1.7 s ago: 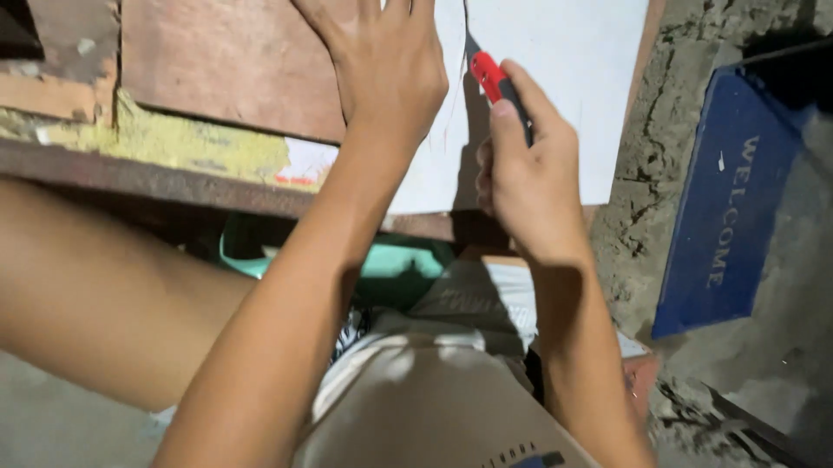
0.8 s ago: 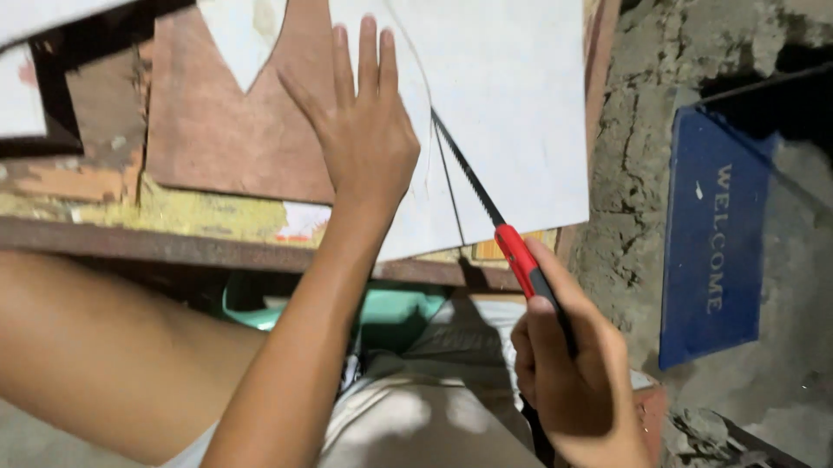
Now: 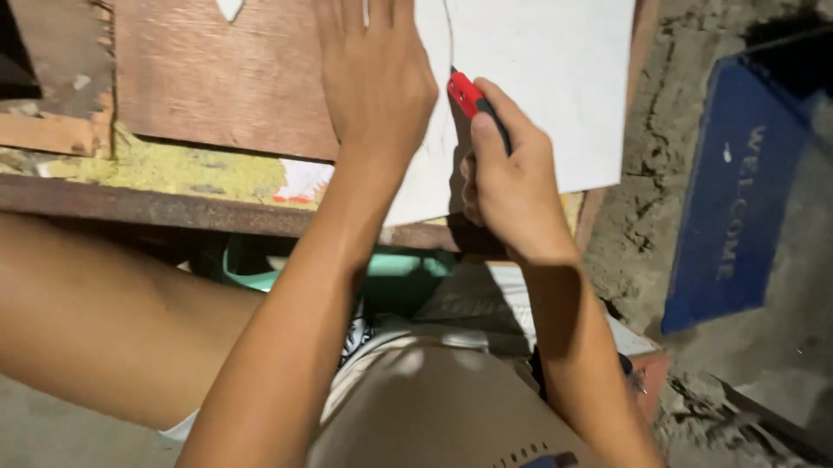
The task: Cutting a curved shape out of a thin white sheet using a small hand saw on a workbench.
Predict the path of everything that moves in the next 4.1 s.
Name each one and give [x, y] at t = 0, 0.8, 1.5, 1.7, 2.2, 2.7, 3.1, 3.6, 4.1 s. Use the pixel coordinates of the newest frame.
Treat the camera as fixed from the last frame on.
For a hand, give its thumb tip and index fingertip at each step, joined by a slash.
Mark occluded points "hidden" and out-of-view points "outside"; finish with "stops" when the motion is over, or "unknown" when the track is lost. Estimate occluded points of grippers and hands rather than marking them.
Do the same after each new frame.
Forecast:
small hand saw with red and black handle: [463, 91] [535, 179] [463, 88] [471, 101] [493, 156] [456, 108] [480, 55] [510, 153] [525, 141]
square white sheet with a curved cut: [518, 62] [509, 50] [515, 69] [514, 63] [504, 62] [513, 70] [484, 1] [484, 27] [493, 41]
right hand: [479, 115]/[471, 74] [564, 227]/[557, 159] [476, 112]/[466, 71] [494, 126]/[492, 83] [510, 200]/[518, 132] [472, 129]/[454, 102] [504, 89]/[490, 45] [538, 198]/[526, 141] [561, 189]/[544, 130]

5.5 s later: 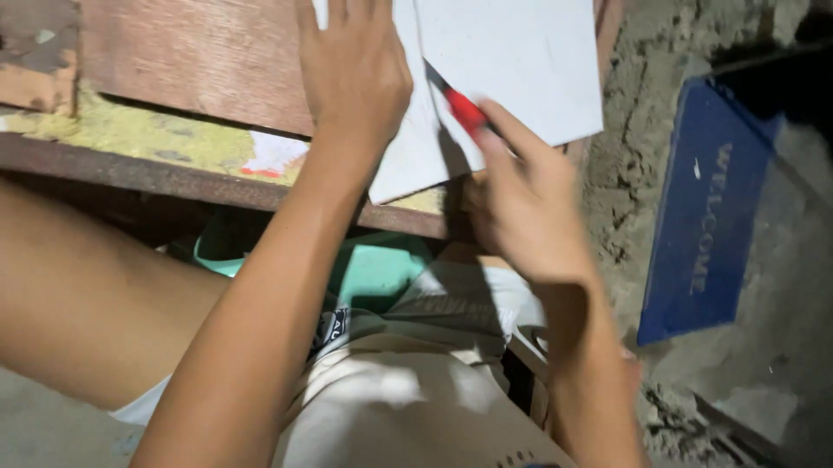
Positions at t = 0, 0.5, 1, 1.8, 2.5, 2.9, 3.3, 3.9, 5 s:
small hand saw with red and black handle: [462, 108] [439, 93] [501, 155] [510, 133] [497, 124] [463, 78] [498, 145] [486, 164] [481, 86]
square white sheet with a curved cut: hidden [471, 49] [471, 28] outside outside outside outside outside outside
right hand: [490, 127]/[485, 92] [461, 121]/[455, 88] [521, 202]/[510, 148] [514, 179]/[495, 125] [517, 172]/[490, 129] [469, 117]/[457, 73] [515, 179]/[495, 137] [491, 201]/[488, 152] [639, 259]/[647, 209]

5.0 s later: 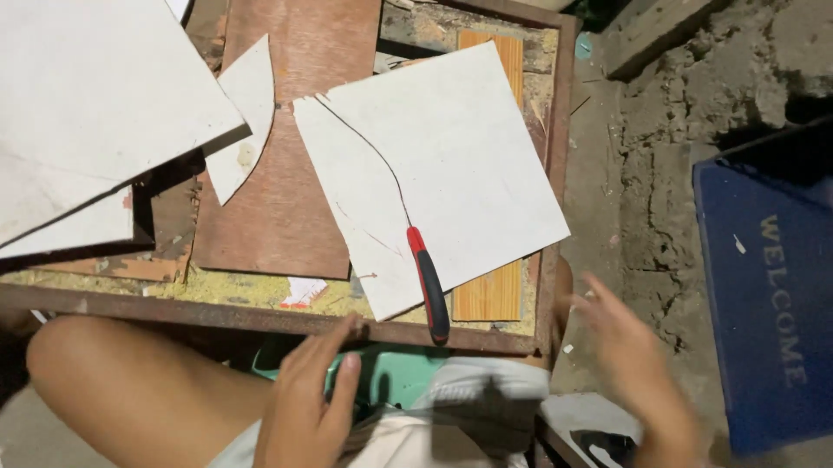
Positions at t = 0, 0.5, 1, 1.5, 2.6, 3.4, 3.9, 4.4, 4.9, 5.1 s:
small hand saw with red and black handle: [418, 247] [411, 245] [433, 284] [412, 260] [427, 292] [411, 261] [389, 254] [409, 248] [407, 249] [397, 252]
square white sheet with a curved cut: [432, 175] [428, 175] [421, 166] [416, 173] [421, 191] [429, 183] [417, 189] [414, 181] stops
left hand: [352, 363]/[356, 317] [372, 211]/[368, 166] [367, 208]/[363, 163] [369, 208]/[364, 164] [369, 214]/[364, 167] [370, 205]/[362, 162] [370, 188]/[373, 148] [363, 208]/[359, 165] stops
right hand: [608, 362]/[610, 314] [400, 275]/[428, 234] [446, 321]/[446, 286] [420, 298]/[425, 262] [444, 317]/[446, 284] [427, 285]/[428, 251] [400, 277]/[408, 248] [429, 263]/[425, 237] [423, 269]/[424, 243] [409, 275]/[417, 243]

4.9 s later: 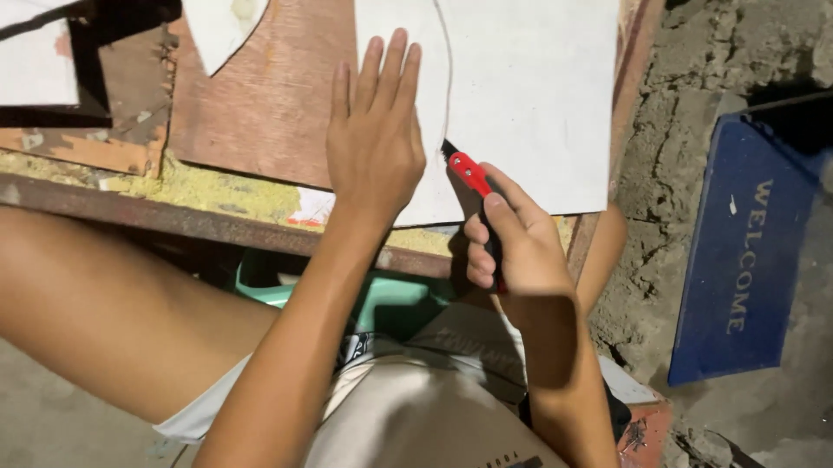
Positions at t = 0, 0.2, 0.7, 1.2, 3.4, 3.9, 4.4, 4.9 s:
small hand saw with red and black handle: [467, 172] [456, 174] [445, 157] [469, 157] [513, 295] [525, 292] [556, 271] [625, 247]
square white sheet with a curved cut: [488, 85] [486, 78] [476, 83] [482, 71] [507, 109] [526, 101] [504, 84] [513, 66]
left hand: [405, 105]/[414, 46] [405, 110]/[411, 46] [410, 116]/[411, 48] [405, 109]/[407, 44] [389, 133]/[375, 73] [392, 136]/[376, 73] [381, 90]/[355, 11] [392, 66]/[358, 11]
right hand: [486, 199]/[479, 166] [467, 204]/[472, 165] [457, 182]/[467, 150] [482, 181]/[483, 142] [524, 362]/[532, 312] [533, 359]/[550, 308] [573, 330]/[609, 269] [654, 305]/[657, 253]

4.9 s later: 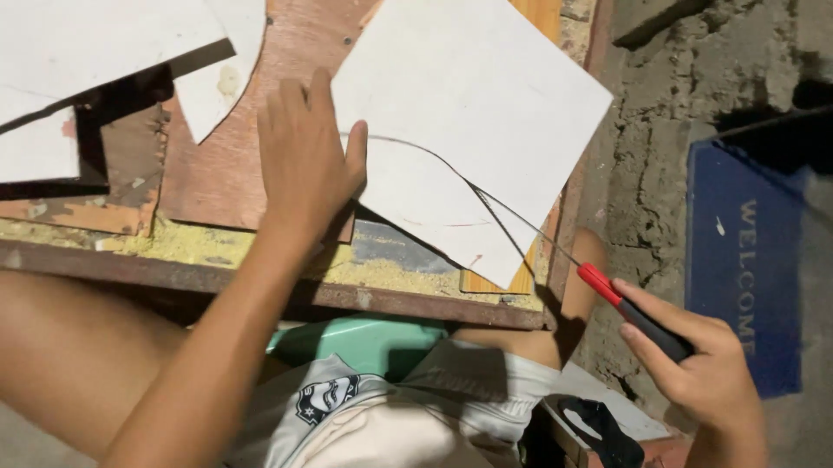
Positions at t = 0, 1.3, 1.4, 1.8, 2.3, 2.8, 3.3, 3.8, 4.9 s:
small hand saw with red and black handle: [592, 277] [626, 247] [650, 251] [674, 280] [520, 316] [534, 257] [480, 246] [477, 263] [459, 242]
square white sheet with a curved cut: [466, 120] [387, 117] [357, 100] [325, 67] [325, 77] [322, 77] [323, 79] [322, 88] [326, 100]
left hand: [357, 126]/[324, 83] [227, 141]/[211, 137] [224, 129]/[217, 137] [199, 149]/[190, 166] [364, 126]/[364, 77] [365, 115]/[368, 66] stops
right hand: [625, 333]/[622, 281] [683, 279]/[691, 259] [689, 286]/[703, 268] [661, 305]/[647, 319] [519, 335]/[520, 294] [528, 264]/[513, 247] [489, 284]/[483, 225] [487, 296]/[485, 240] [461, 277]/[466, 218]

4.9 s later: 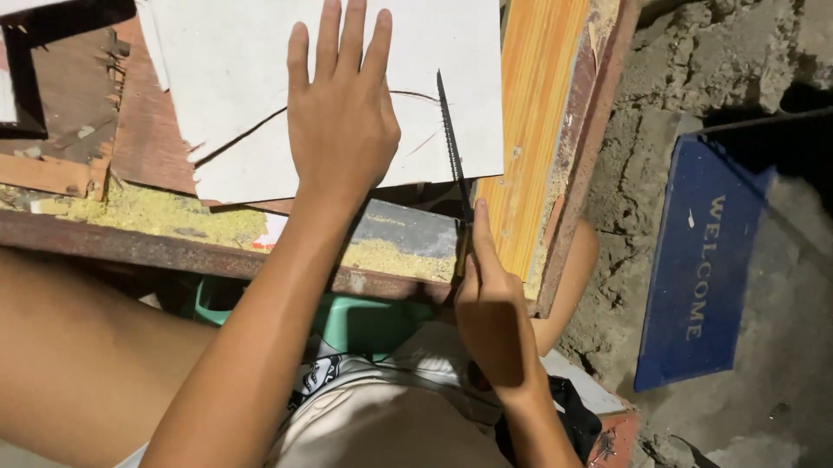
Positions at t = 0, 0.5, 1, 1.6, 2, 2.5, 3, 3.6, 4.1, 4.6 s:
small hand saw with red and black handle: [471, 227] [470, 232] [468, 236] [459, 231] [461, 234] [464, 234] [464, 263] [469, 234] [466, 231] [463, 262]
square white sheet with a curved cut: [332, 49] [329, 53] [333, 55] [329, 58] [329, 58] [330, 66] [331, 79] [333, 61] [332, 74] [329, 56]
right hand: [470, 266]/[481, 203] [473, 272]/[481, 213] [474, 277]/[480, 219] [464, 271]/[468, 218] [465, 273]/[471, 219] [470, 271]/[474, 216] [458, 294]/[470, 238] [474, 271]/[480, 220] [477, 272]/[479, 218] [460, 287]/[460, 236]

